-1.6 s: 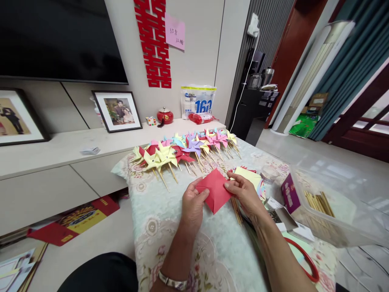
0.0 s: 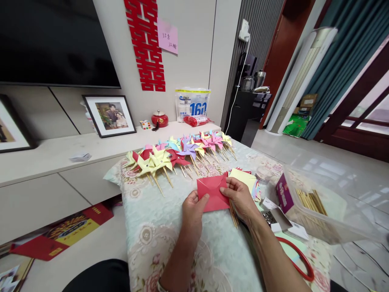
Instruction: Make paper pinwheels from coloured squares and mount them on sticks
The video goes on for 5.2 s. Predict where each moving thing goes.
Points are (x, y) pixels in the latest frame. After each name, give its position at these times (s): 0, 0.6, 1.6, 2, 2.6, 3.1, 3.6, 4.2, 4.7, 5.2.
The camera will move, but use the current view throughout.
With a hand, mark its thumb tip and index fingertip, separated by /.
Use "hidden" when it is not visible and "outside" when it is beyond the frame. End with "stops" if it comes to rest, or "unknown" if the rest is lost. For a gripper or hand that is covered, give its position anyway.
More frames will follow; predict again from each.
red paper square: (213, 193) (215, 187) (207, 186) (208, 185) (206, 195) (210, 196) (215, 209) (218, 204) stops
left hand: (212, 193)/(208, 191) (213, 195)/(209, 194) (210, 191)/(208, 189) (212, 192)/(208, 191) (183, 184)/(192, 185) (207, 192)/(206, 188) (213, 201)/(216, 195) (209, 190)/(213, 193) (215, 197)/(212, 196) (216, 197)/(216, 198)
right hand: (219, 189)/(219, 182) (223, 183)/(224, 179) (214, 190)/(215, 182) (215, 189)/(215, 183) (213, 194)/(213, 188) (214, 192)/(215, 187) (218, 196)/(216, 178) (220, 190)/(221, 178) (218, 189)/(217, 180) (215, 190)/(218, 190)

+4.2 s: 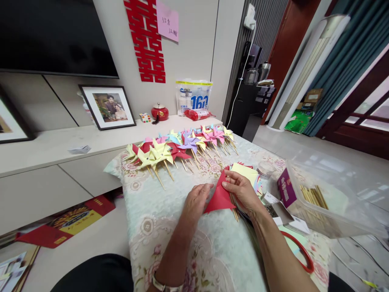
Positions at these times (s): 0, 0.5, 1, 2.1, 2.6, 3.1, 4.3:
red paper square: (219, 197) (216, 196) (217, 198) (217, 199) (215, 196) (208, 201) (193, 236)
left hand: (211, 183)/(214, 186) (216, 190)/(214, 190) (217, 191)/(218, 192) (216, 194)/(213, 197) (215, 193)/(211, 195) (195, 199)/(186, 191) (204, 283)/(202, 249)
right hand: (222, 184)/(223, 172) (220, 183)/(219, 173) (217, 184)/(220, 184) (217, 183)/(217, 175) (215, 191)/(214, 175) (210, 198)/(209, 179) (219, 275)/(194, 258)

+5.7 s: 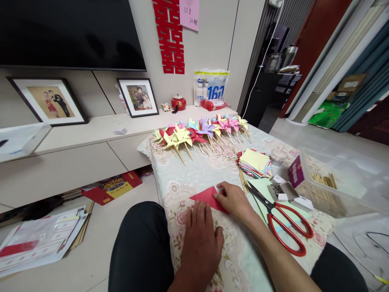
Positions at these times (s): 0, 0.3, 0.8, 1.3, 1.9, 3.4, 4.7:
red paper square: (208, 198) (209, 197) (214, 188) (218, 195) (222, 202) (218, 192) (217, 196)
left hand: (214, 225)/(210, 207) (214, 225)/(211, 207) (205, 210)/(201, 200) (219, 196)/(218, 200) (219, 201)/(217, 208) (214, 200)/(216, 195) (211, 199)/(211, 198)
right hand: (217, 193)/(216, 188) (215, 198)/(216, 191) (219, 190)/(223, 194) (221, 189)/(220, 191) (221, 190)/(223, 197) (220, 193)/(217, 184) (220, 196)/(218, 185)

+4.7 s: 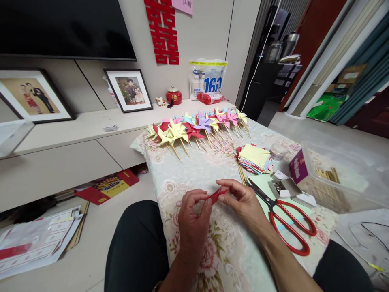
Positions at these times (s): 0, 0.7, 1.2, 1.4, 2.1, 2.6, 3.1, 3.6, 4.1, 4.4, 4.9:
red paper square: (216, 195) (215, 204) (216, 199) (216, 200) (210, 205) (210, 206) (211, 207) (209, 211) (209, 212) (209, 215) (209, 206)
left hand: (209, 199)/(209, 199) (210, 198)/(212, 203) (211, 201)/(213, 202) (207, 203)/(212, 203) (202, 228)/(211, 214) (206, 231)/(211, 214) (213, 241)/(216, 218) (205, 243)/(210, 222) (205, 245)/(211, 227) (199, 241)/(205, 223) (215, 215)/(212, 214)
right hand: (218, 196)/(216, 183) (218, 196)/(219, 196) (220, 193)/(221, 196) (225, 185)/(224, 189) (213, 212)/(210, 187) (220, 206)/(214, 185) (221, 203)/(215, 185) (219, 208)/(211, 194) (218, 215)/(208, 201) (220, 215)/(213, 213) (215, 212)/(213, 204)

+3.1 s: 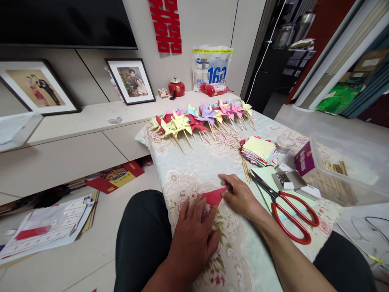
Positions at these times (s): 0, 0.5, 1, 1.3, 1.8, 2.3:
left hand: (216, 228)/(218, 207) (208, 229)/(213, 210) (208, 231)/(213, 215) (202, 227)/(208, 211) (217, 204)/(215, 203) (210, 201)/(206, 197)
right hand: (224, 193)/(217, 177) (221, 198)/(214, 184) (220, 204)/(211, 191) (223, 204)/(215, 202) (218, 201)/(215, 193) (223, 205)/(223, 204)

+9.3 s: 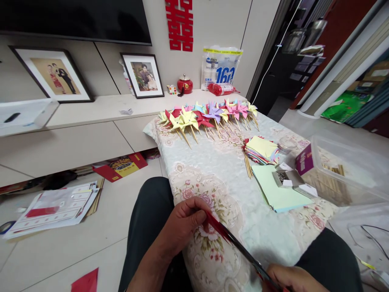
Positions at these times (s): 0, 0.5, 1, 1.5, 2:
red paper square: (216, 224) (216, 223) (220, 214) (219, 221) (224, 234)
red-handled scissors: hidden hidden (274, 220) (237, 200) (252, 191)
left hand: (209, 213)/(209, 213) (209, 211)/(209, 211) (213, 206)/(211, 205) (223, 220)/(226, 211) (217, 207)/(232, 219)

